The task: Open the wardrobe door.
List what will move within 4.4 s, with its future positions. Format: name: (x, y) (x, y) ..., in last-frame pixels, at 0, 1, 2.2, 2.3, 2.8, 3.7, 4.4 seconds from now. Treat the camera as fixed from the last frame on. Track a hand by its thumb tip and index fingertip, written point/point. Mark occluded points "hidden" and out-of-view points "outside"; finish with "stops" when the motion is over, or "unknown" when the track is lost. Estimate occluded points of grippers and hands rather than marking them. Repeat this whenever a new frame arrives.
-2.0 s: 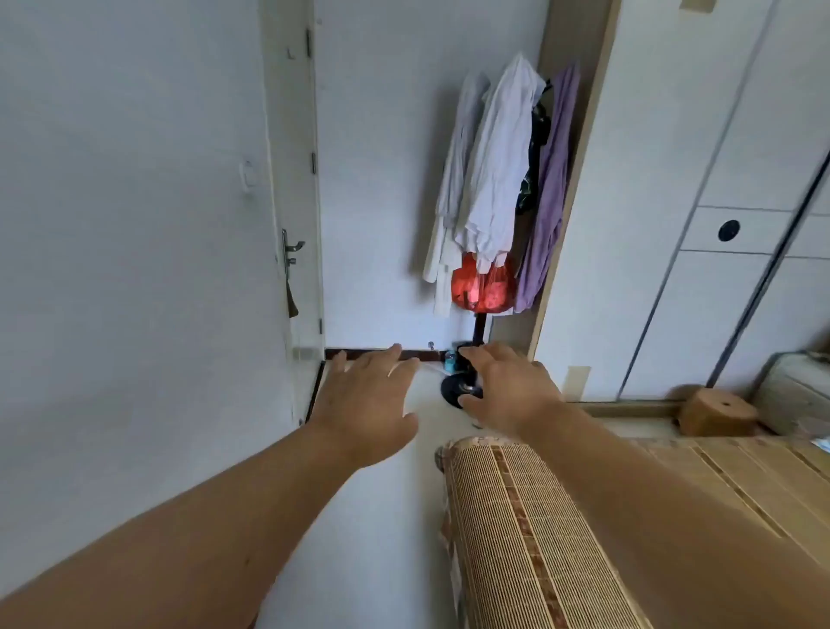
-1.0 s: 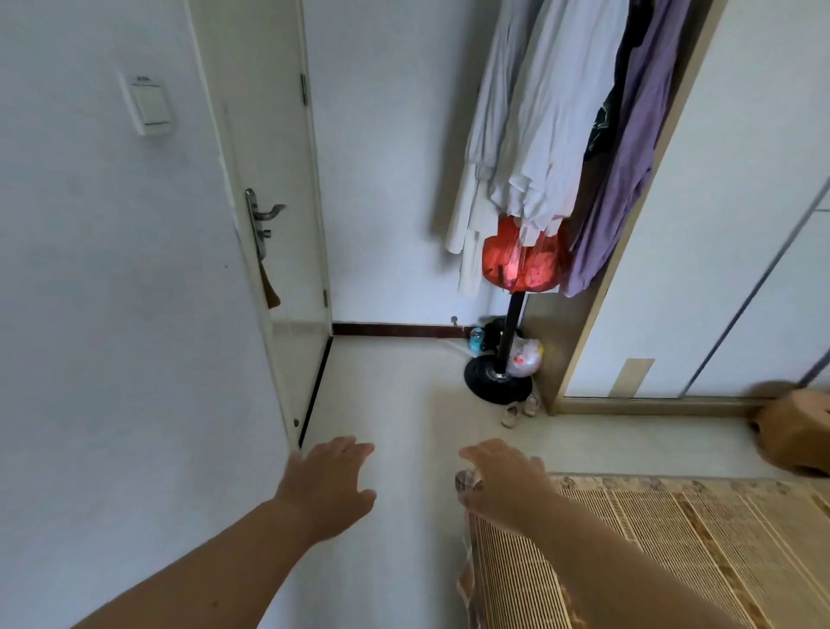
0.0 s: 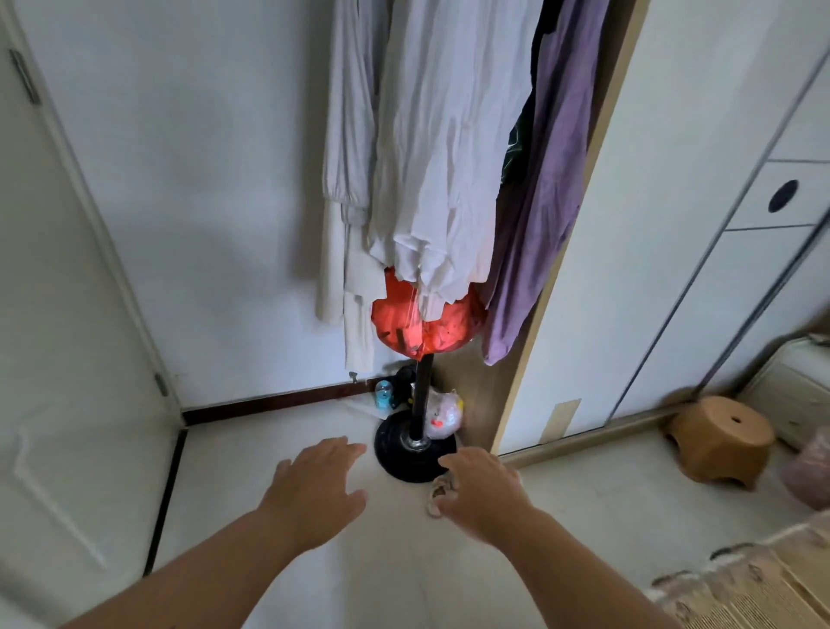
white sliding wardrobe door: (661, 214) (661, 214) (661, 214) (661, 214) (661, 214) outside outside
left hand: (370, 482)/(365, 432) (502, 346)/(513, 332) (695, 248)/(702, 229) (701, 233)/(708, 213) (711, 141)/(715, 115) (680, 33)/outside (692, 41)/outside
right hand: (435, 494)/(438, 451) (521, 364)/(537, 354) (699, 254)/(707, 237) (709, 229)/(720, 209) (715, 128)/(725, 100) (672, 51)/(675, 3) (688, 56)/(699, 6)

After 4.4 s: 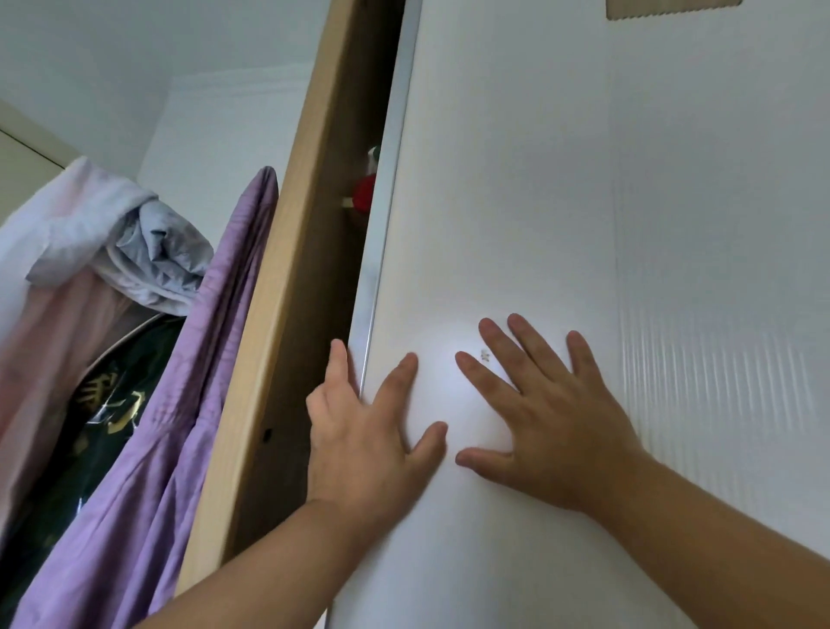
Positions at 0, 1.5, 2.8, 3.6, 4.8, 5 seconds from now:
white sliding wardrobe door: (622, 298) outside outside outside outside outside
left hand: (450, 417)/(416, 344) outside/(785, 394) (733, 512)/(687, 382) (730, 580)/(655, 411) outside outside
right hand: (458, 448)/(468, 357) (778, 474)/(817, 345) (669, 472)/(713, 343) (680, 548)/(716, 405) outside outside

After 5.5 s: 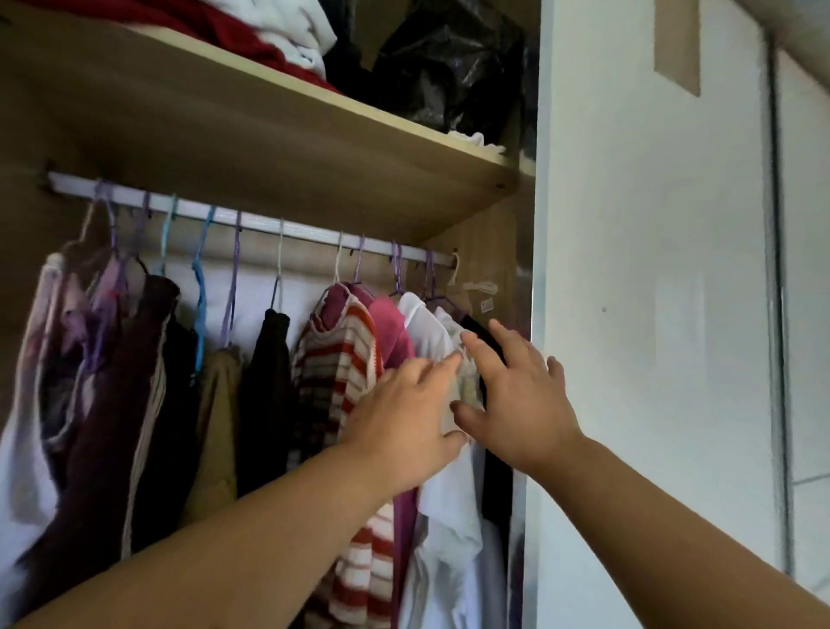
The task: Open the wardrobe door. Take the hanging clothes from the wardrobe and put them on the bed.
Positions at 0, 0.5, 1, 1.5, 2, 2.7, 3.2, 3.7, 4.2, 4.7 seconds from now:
white tank top on pink hanger: (26, 447) (26, 447) (26, 447) (26, 447) (38, 385) outside outside outside hidden hidden
left hand: (468, 424)/(460, 340) (188, 438)/(201, 353) outside outside outside outside outside (288, 419)/(318, 348) outside unknown
right hand: (449, 396)/(461, 321) (205, 398)/(217, 327) (160, 316)/(177, 269) (19, 259)/(47, 248) (100, 259)/(96, 258) (120, 230)/(117, 236) (192, 286)/(171, 272) outside unknown

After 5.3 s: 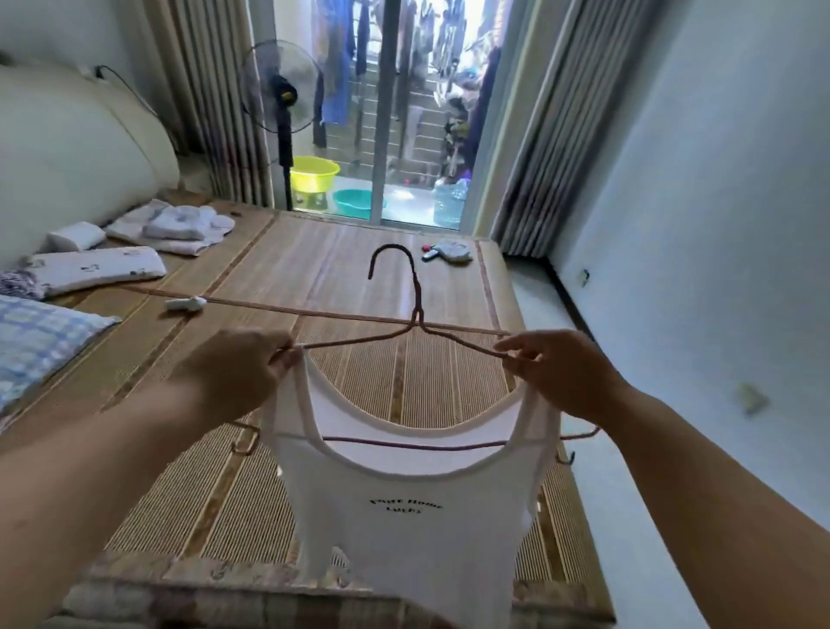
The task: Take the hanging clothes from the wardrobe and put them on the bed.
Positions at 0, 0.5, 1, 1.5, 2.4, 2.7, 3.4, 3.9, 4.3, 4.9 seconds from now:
white tank top on pink hanger: (412, 512) (544, 505) (516, 438) (483, 459) (501, 411) stops
left hand: (300, 341)/(297, 351) (474, 358)/(465, 371) (470, 355)/(468, 367) (447, 396)/(439, 395) (357, 355)/(335, 317) (71, 428)/outside unknown
right hand: (500, 362)/(487, 348) (621, 385)/(610, 379) (558, 380)/(551, 378) (515, 398)/(508, 395) (357, 347)/(335, 313) (60, 413)/outside unknown

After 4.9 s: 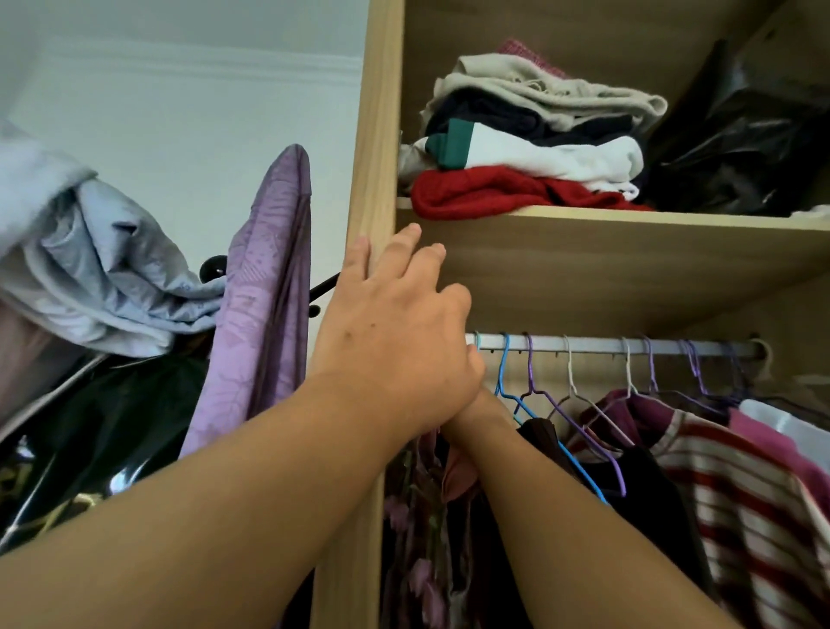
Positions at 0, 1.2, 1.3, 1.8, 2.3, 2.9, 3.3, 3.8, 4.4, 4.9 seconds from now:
pink floral dress on purple hanger: (418, 545) (468, 604) outside hidden hidden hidden hidden hidden hidden hidden
left hand: (475, 338)/(464, 294) (495, 348)/(480, 305) (534, 392)/(521, 336) outside unknown
right hand: (426, 418)/(432, 406) (526, 385)/(528, 401) (563, 395)/(560, 405) unknown

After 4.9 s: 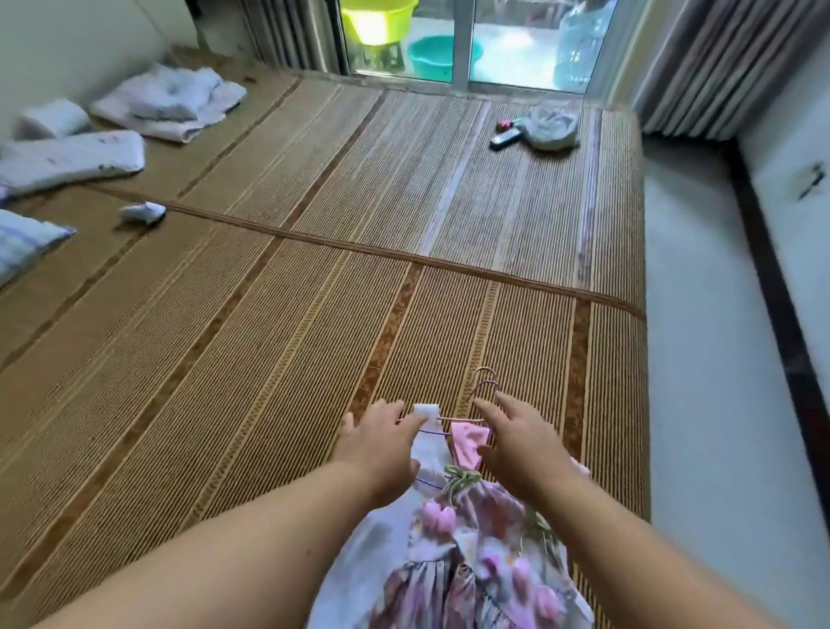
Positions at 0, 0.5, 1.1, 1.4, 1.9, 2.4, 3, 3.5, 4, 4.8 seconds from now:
left hand: (421, 451)/(424, 401) outside unknown
right hand: (479, 438)/(475, 389) outside unknown

